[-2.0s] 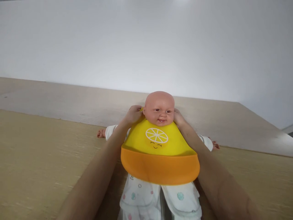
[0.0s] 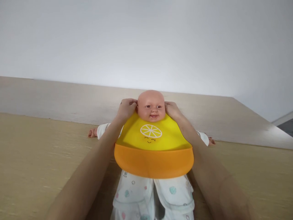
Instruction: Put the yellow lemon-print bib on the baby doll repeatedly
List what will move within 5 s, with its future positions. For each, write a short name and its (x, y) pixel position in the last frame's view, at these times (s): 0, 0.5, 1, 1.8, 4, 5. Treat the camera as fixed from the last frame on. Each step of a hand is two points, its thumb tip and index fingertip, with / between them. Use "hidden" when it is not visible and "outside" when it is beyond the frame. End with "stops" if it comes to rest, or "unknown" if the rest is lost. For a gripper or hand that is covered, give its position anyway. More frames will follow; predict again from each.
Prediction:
yellow lemon-print bib with orange pocket: (152, 144) (150, 143) (150, 141) (149, 136) (151, 133) (151, 133)
baby doll in white pajamas: (153, 180) (150, 175) (150, 172) (151, 170) stops
left hand: (135, 106)/(141, 107) (139, 108)/(138, 113) (139, 108)/(140, 113) (133, 126)/(134, 123) unknown
right hand: (161, 105)/(160, 110) (161, 111)/(161, 114) (162, 114)/(161, 117) (168, 128)/(165, 122) outside (206, 146)/(197, 137)

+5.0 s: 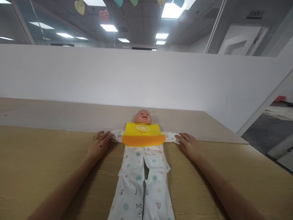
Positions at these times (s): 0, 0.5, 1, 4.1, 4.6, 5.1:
yellow lemon-print bib with orange pocket: (143, 134) (143, 134) (143, 134) outside outside outside
baby doll in white pajamas: (144, 153) (144, 153) (144, 153) outside outside (145, 208)
left hand: (109, 140)/(113, 136) (117, 122)/(118, 123) (128, 116)/(134, 119) (131, 204)/(135, 192) (134, 204)/(137, 185) (127, 188)/(129, 168)
right hand: (181, 143)/(176, 138) (166, 125)/(164, 124) (154, 119)/(149, 121) unknown

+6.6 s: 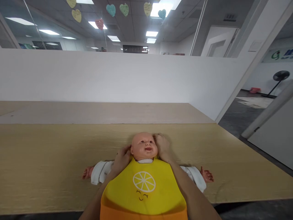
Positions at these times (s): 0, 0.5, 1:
left hand: (131, 150)/(136, 147) (126, 147)/(127, 143) (131, 164)/(134, 152)
right hand: (155, 138)/(153, 139) (167, 131)/(166, 131) (137, 171)/(131, 168)

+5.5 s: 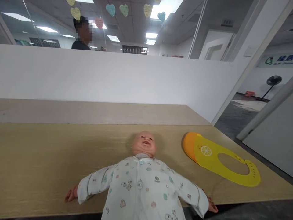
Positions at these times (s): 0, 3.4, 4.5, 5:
baby doll in white pajamas: (143, 189) hidden (141, 138) (141, 138)

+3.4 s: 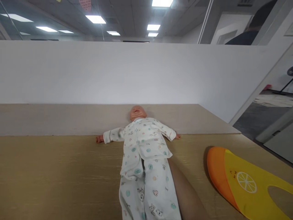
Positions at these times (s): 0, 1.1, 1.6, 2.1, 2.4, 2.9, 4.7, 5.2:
yellow lemon-print bib with orange pocket: (251, 185) (251, 185) (251, 185) (251, 185) (251, 185) (251, 185) (246, 180) outside

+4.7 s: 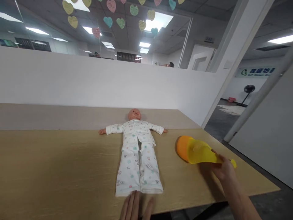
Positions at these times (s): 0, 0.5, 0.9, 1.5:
yellow lemon-print bib with orange pocket: (199, 152) (178, 166) (159, 154) (138, 124)
right hand: (214, 155)/(212, 149) (192, 130)/(180, 125) (167, 124)/(159, 120) (150, 100)/(146, 101)

